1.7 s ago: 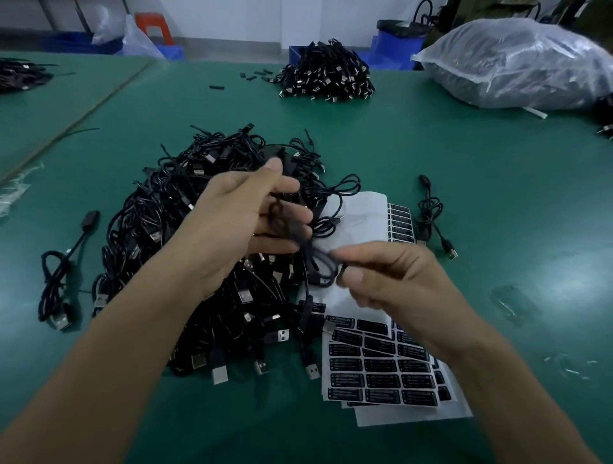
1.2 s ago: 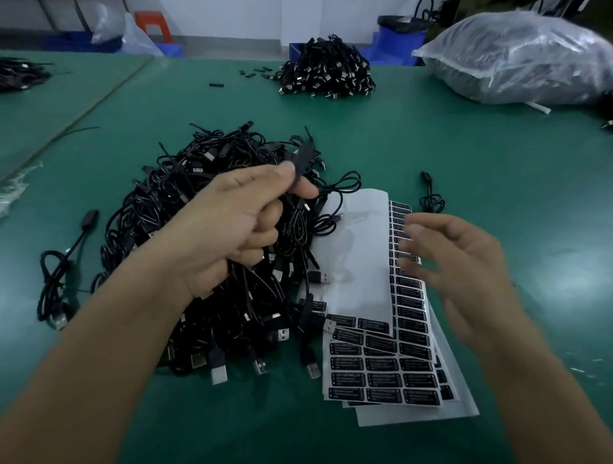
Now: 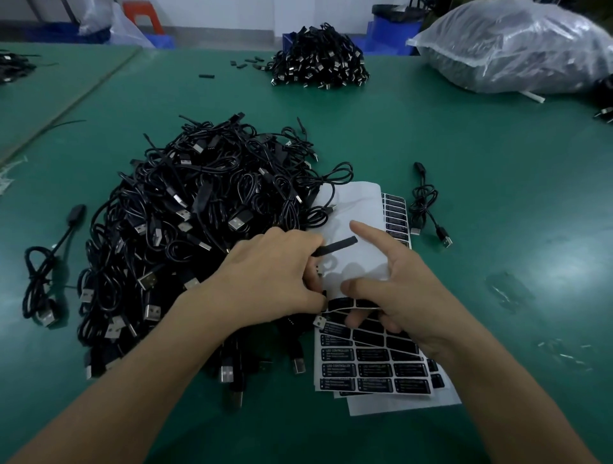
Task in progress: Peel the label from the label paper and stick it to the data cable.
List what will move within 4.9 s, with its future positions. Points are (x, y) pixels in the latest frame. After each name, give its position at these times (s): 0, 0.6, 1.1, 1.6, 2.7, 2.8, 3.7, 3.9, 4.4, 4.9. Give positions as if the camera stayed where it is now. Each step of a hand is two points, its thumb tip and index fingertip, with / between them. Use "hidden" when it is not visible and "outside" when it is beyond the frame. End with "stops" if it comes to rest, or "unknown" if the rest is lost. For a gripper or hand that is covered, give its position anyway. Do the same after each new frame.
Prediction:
black bundled USB data cable: (329, 248) (322, 233) (318, 226) (316, 224) (289, 194) (289, 193) (335, 227) (338, 230) (334, 233) (336, 223)
white label backing sheet, nearly empty: (354, 247) (350, 248) (350, 244) (348, 246) (345, 260) stops
small black printed label: (338, 303) (338, 303) (333, 301) hidden (316, 264) (316, 263) (355, 232) (356, 230) (352, 231) (350, 231)
left hand: (328, 299)/(309, 274) (318, 298)/(303, 271) (327, 304)/(293, 263) (301, 272)/(283, 256) (321, 252)/(276, 224) (325, 249)/(277, 225) (321, 226)/(340, 248) (328, 235)/(345, 250) (340, 228)/(339, 235) (334, 235)/(337, 222)
right hand: (342, 286)/(346, 218) (343, 282)/(352, 211) (332, 283)/(364, 200) (338, 286)/(363, 211) (319, 264)/(321, 268) (323, 264)/(323, 272) (358, 234)/(357, 237) (351, 232)/(352, 236) (357, 234)/(352, 236) (360, 234)/(350, 233)

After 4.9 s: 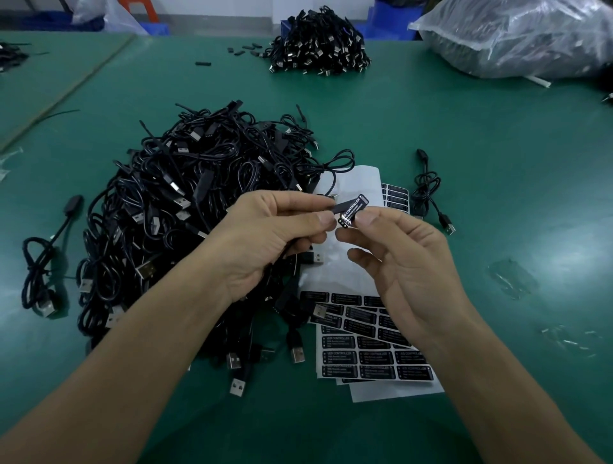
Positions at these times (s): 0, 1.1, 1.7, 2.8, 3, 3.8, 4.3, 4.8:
black bundled USB data cable: (337, 209) (341, 233) (344, 237) (343, 238) (342, 240) (345, 243) stops
small black printed label: (352, 210) (352, 212) (353, 215) (351, 218) (350, 219) (352, 223) stops
left hand: (335, 222)/(338, 209) (346, 245)/(338, 234) (348, 248)/(341, 236) (346, 247)/(355, 230) (345, 248)/(357, 231) (347, 253)/(352, 235) (349, 254)/(353, 237) (351, 257)/(354, 240)
right hand: (361, 219)/(352, 218) (355, 219)/(352, 224) (356, 218)/(355, 225) (354, 219)/(352, 226) (355, 219)/(352, 228) (356, 226)/(354, 235) stops

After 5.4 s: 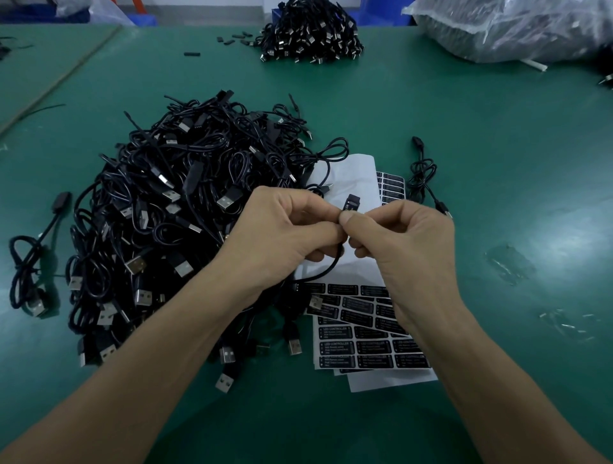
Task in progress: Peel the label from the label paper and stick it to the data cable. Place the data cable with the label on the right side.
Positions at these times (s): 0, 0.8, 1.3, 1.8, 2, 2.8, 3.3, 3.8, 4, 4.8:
black bundled USB data cable: (342, 241) (333, 226) (288, 243) (392, 212) (427, 172) (421, 169) stops
black bundled USB data cable: hidden hidden hidden (280, 195) (280, 195) (282, 181) (325, 198) (285, 208) (267, 190) (329, 211)
small black printed label: (351, 206) (339, 210) (294, 157) (345, 142) hidden hidden hidden hidden hidden hidden
left hand: (340, 234)/(345, 228) (340, 227)/(331, 242) (299, 172)/(295, 195) (220, 108)/(259, 147) (235, 135)/(252, 160) (261, 153)/(268, 185) (331, 173)/(324, 202) (319, 185)/(319, 191) (297, 155)/(294, 163) (331, 195)/(316, 228)
right hand: (345, 216)/(359, 223) (354, 195)/(338, 233) (266, 273)/(272, 266) (387, 200)/(377, 194) (442, 166)/(448, 186) (293, 164)/(299, 188) (325, 188)/(334, 187) (328, 175)/(295, 215) (289, 222)/(294, 233) (339, 219)/(334, 209)

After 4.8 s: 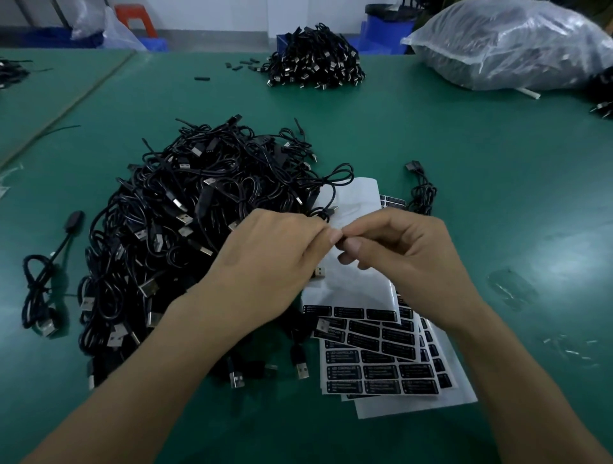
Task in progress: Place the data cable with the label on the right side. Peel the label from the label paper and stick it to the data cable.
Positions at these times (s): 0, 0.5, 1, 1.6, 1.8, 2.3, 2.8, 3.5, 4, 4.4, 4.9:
black bundled USB data cable: (338, 239) (363, 269) (354, 245) (362, 258) (362, 262) (361, 266) (327, 238) (315, 235) (323, 213) (340, 228) (346, 241)
white label backing sheet, nearly empty: (352, 263) (357, 238) (367, 245) (356, 232) (354, 231) (353, 230) (354, 248) (353, 270) stops
small black printed label: (380, 315) (380, 315) (380, 315) (374, 288) (375, 286) (370, 285) (348, 268) (339, 251) (360, 228) (353, 227) (356, 223)
left hand: (339, 223)/(323, 252) (361, 263)/(351, 268) (340, 264)/(359, 276) (381, 296)/(368, 293) (381, 290)/(368, 294) (371, 286)/(365, 301) (328, 254)/(333, 269) (328, 240)/(334, 259) (309, 234)/(340, 224) (344, 234)/(343, 227) (348, 249)/(356, 226)
right hand: (345, 245)/(341, 236) (395, 219)/(394, 219) (392, 291)/(374, 249) (373, 276)/(390, 256) (368, 271)/(396, 254) (361, 271)/(395, 259) (376, 283)/(392, 274) (338, 254)/(342, 260) (363, 233)/(367, 248) (350, 233)/(355, 239) (354, 231)/(355, 234)

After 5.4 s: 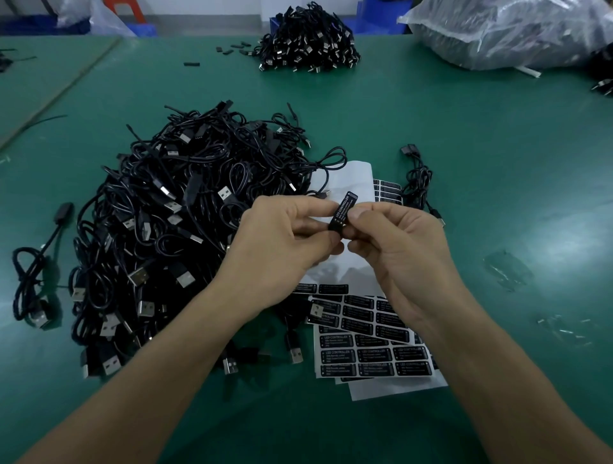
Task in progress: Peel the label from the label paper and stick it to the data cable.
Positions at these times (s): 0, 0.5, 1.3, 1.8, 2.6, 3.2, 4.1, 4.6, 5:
black bundled USB data cable: (334, 227) (335, 223) (339, 224) (341, 225) (344, 226) (344, 221) (342, 223) (309, 232) (309, 233)
small black printed label: (345, 209) (343, 208) (345, 209) (346, 209) (348, 210) (348, 209) (343, 218) (306, 181) hidden
left hand: (337, 235)/(344, 204) (341, 236)/(341, 219) (347, 237)/(347, 220) (350, 236)/(349, 218) (355, 240)/(349, 219) (349, 232)/(343, 222) (346, 232)/(342, 232) (316, 198)/(320, 197) (272, 140)/(276, 163)
right hand: (348, 214)/(344, 219) (346, 215)/(345, 221) (346, 215)/(343, 224) (348, 216)/(347, 224) (348, 220)/(349, 229) (346, 227)/(346, 232) (347, 198)/(344, 228) (288, 261)/(295, 241) (289, 252)/(287, 254)

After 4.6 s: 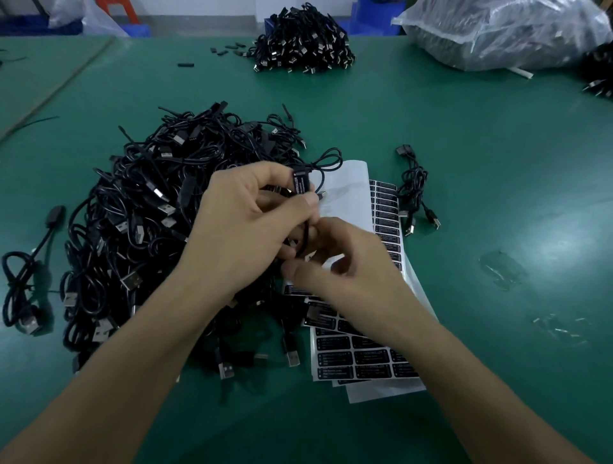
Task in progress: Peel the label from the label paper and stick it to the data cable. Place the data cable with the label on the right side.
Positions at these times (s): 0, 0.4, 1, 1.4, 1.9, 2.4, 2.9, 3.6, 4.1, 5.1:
black bundled USB data cable: (304, 234) (303, 236) (441, 176) (422, 176) (422, 182) stops
black bundled USB data cable: hidden hidden hidden hidden (267, 194) (313, 148) (253, 227) (318, 227) (329, 227) (318, 226)
white label backing sheet, nearly empty: (345, 203) (345, 203) (345, 203) (345, 203) (345, 203) (345, 203) (345, 203) (345, 203) (345, 203) (344, 233)
left hand: (311, 199)/(315, 199) (267, 141)/(271, 165) (243, 158)/(251, 167) (220, 158)/(230, 165) (248, 163)/(242, 209) (276, 165)/(298, 209) (233, 153)/(258, 168) (310, 230)/(310, 244) (325, 230)/(323, 256) (339, 289)/(311, 256)
right hand: (283, 263)/(290, 242) (284, 254)/(282, 256) (445, 143)/(456, 179) (407, 181)/(423, 181) (241, 198)/(251, 199) (340, 136)/(320, 152) (282, 246)/(276, 259) (351, 214)/(346, 196) (382, 206)/(381, 206) (340, 285)/(334, 213)

